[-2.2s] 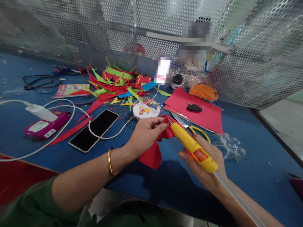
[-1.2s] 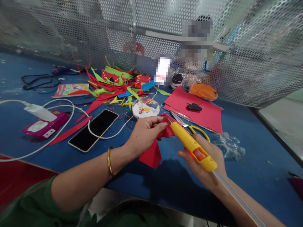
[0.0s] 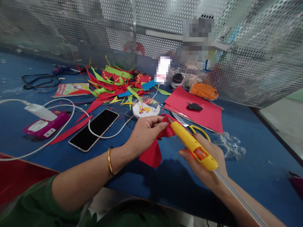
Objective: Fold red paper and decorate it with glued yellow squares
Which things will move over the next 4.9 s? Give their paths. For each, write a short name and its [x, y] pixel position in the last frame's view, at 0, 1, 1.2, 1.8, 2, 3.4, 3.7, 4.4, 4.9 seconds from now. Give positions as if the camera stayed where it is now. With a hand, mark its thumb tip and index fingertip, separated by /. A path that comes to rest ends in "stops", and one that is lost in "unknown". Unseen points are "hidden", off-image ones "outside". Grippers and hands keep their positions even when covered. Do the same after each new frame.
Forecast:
red paper cutout: [156, 143] [156, 143] [156, 142] [156, 142] [156, 143] [156, 142] [155, 136] [141, 141] [138, 147]
yellow hot glue gun: [195, 147] [195, 147] [194, 148] [212, 145] [204, 145] [211, 137] [243, 124] [234, 138] [237, 143]
left hand: [169, 123]/[173, 124] [169, 123]/[173, 124] [169, 123]/[173, 124] [170, 124]/[173, 126] [169, 124]/[173, 125] [169, 124]/[173, 125] [170, 120]/[170, 121] [155, 129]/[159, 125] [152, 131]/[157, 129]
right hand: [178, 147]/[190, 150] [177, 149]/[188, 148] [176, 150]/[188, 149] [191, 147]/[192, 144] [185, 147]/[190, 146] [190, 137]/[193, 137] [227, 125]/[233, 129] [231, 142]/[239, 151] [202, 112]/[202, 113]

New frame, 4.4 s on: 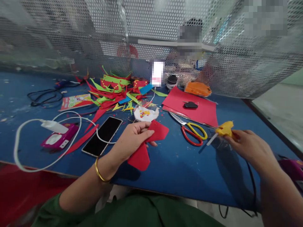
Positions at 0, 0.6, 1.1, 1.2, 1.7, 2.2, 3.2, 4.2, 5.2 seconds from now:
red paper cutout: [146, 143] [144, 148] [150, 140] [152, 140] [153, 141] [153, 141] [145, 144] [155, 143] [155, 144]
small yellow paper square: hidden hidden hidden hidden hidden hidden [163, 117] [168, 132] [167, 134]
left hand: [156, 132]/[160, 128] [154, 133]/[158, 131] [153, 135]/[159, 132] [153, 136]/[160, 133] [153, 136]/[160, 134] [153, 137]/[161, 134] [155, 132]/[156, 130] [166, 134]/[165, 133] [168, 136]/[166, 136]
right hand: [224, 135]/[231, 142] [195, 113]/[196, 112] [149, 110]/[150, 114] [150, 111]/[151, 114] [150, 112]/[152, 115] [150, 113]/[151, 115] [163, 117]/[164, 120] [174, 129]/[169, 132] [171, 132]/[171, 135]

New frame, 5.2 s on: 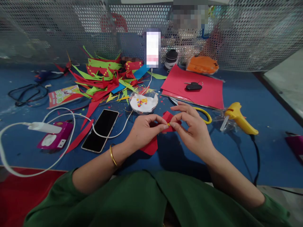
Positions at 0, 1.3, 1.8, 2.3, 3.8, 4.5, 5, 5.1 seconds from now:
red paper cutout: [156, 137] [158, 133] [159, 133] [158, 131] [153, 132] [152, 126] [153, 129] [152, 129]
yellow hot glue gun: [239, 117] [239, 117] [239, 117] [239, 117] [239, 117] [239, 117] [233, 113] [240, 111]
small yellow paper square: [169, 124] [169, 119] [168, 119] [165, 118] [158, 115] [159, 107] stops
left hand: [169, 126]/[167, 127] [169, 125]/[169, 121] [169, 123]/[169, 123] [168, 120]/[166, 121] [164, 117]/[161, 121] [163, 119]/[161, 119] stops
right hand: [173, 122]/[173, 126] [173, 117]/[172, 120] [172, 118]/[172, 121] [178, 115]/[179, 113] [169, 123]/[172, 112] [205, 110]/[208, 101] [230, 116]/[242, 123] [234, 114]/[246, 123]

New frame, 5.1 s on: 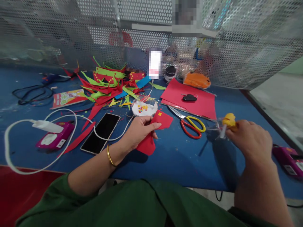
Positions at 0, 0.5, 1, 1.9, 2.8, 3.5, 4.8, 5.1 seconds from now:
yellow hot glue gun: [230, 122] [197, 143] [185, 143] stops
right hand: [225, 124]/[236, 132] [184, 144]/[181, 139] [173, 144]/[173, 142] [172, 144]/[176, 147] [172, 144]/[178, 147] stops

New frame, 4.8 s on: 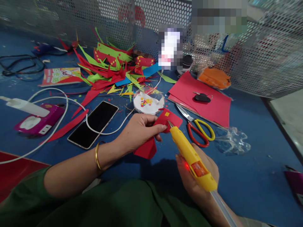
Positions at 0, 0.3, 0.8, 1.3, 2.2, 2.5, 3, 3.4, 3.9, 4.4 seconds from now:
red paper cutout: [156, 133] [156, 133] [156, 133] [156, 133] [154, 133] [154, 135] [155, 136] [159, 141] [158, 138] [165, 134]
yellow hot glue gun: [193, 158] [192, 159] [193, 158] [200, 161] [229, 151] [264, 134] [240, 135] [242, 138] stops
small yellow paper square: [167, 114] [166, 114] [166, 114] [167, 114] [166, 113] [168, 116] [170, 119] [175, 125] [175, 126] [185, 123]
left hand: [167, 126]/[168, 130] [167, 127]/[169, 130] [167, 126]/[168, 129] [167, 127]/[167, 131] [167, 126]/[164, 130] [171, 130]/[166, 127] [170, 133]/[166, 130] [173, 141]/[170, 139] [163, 115]/[163, 119] [147, 103]/[140, 121]
right hand: [177, 154]/[184, 160] [177, 154]/[184, 161] [177, 154]/[184, 161] [182, 156]/[186, 161] [211, 152]/[198, 149] [243, 138]/[251, 141] [237, 141]/[246, 138] [189, 141]/[194, 127] [182, 136]/[187, 125] [190, 133]/[195, 124]

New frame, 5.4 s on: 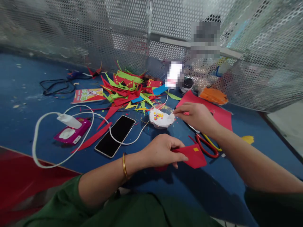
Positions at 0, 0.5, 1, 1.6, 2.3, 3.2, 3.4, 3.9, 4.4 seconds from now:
red paper cutout: [185, 154] [182, 152] [182, 150] [176, 138] [183, 133] [183, 139] [184, 139] [186, 138] [187, 138]
small yellow paper square: [196, 149] [194, 147] [192, 144] [185, 132] [191, 126] [191, 131] [192, 132] stops
small yellow paper square: hidden hidden hidden [193, 118] [201, 137] [191, 142] [191, 143] [192, 143] [198, 139]
left hand: [190, 160]/[188, 161] [186, 157]/[186, 157] [186, 154]/[185, 154] [183, 143]/[181, 145] [191, 137]/[187, 134] [191, 144]/[189, 143] [191, 144]/[189, 144] [192, 144]/[191, 145] [194, 144]/[188, 144]
right hand: [178, 114]/[173, 115] [159, 117]/[157, 118] [161, 115]/[159, 118] [195, 118]/[194, 122] [204, 137]/[200, 139] [197, 140]/[192, 141] [197, 140]/[193, 141] [196, 141]/[196, 143] [202, 138]/[201, 141]

